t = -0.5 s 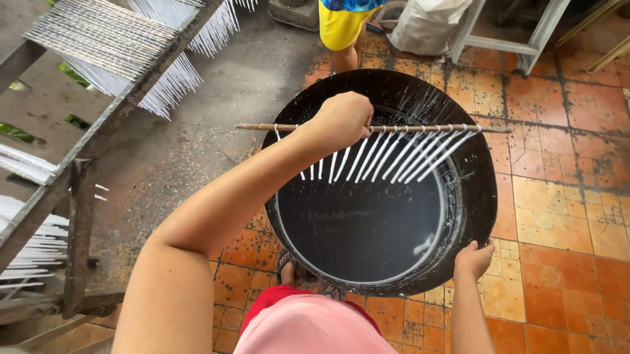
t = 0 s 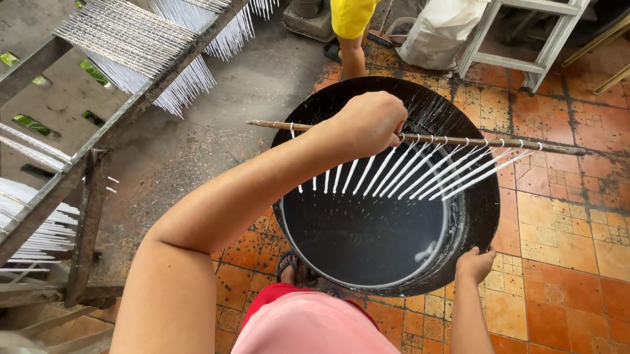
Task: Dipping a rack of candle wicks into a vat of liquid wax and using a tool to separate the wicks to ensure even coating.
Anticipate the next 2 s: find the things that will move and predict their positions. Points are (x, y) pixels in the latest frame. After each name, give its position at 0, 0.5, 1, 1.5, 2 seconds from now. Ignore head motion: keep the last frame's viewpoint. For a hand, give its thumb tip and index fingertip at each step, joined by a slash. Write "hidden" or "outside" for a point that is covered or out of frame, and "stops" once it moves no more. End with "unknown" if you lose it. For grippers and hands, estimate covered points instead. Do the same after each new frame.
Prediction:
wooden rod with white candle wicks: (413, 139) (406, 155) (371, 138) (350, 163) (356, 151)
left hand: (396, 139)/(392, 136) (392, 158)/(387, 154) (365, 145)/(360, 140) (347, 166)/(344, 165) (352, 156)/(348, 152)
right hand: (475, 250)/(486, 248) (475, 252)/(487, 250) (477, 252)/(489, 252) (479, 247)/(489, 247) (475, 248)/(500, 247)

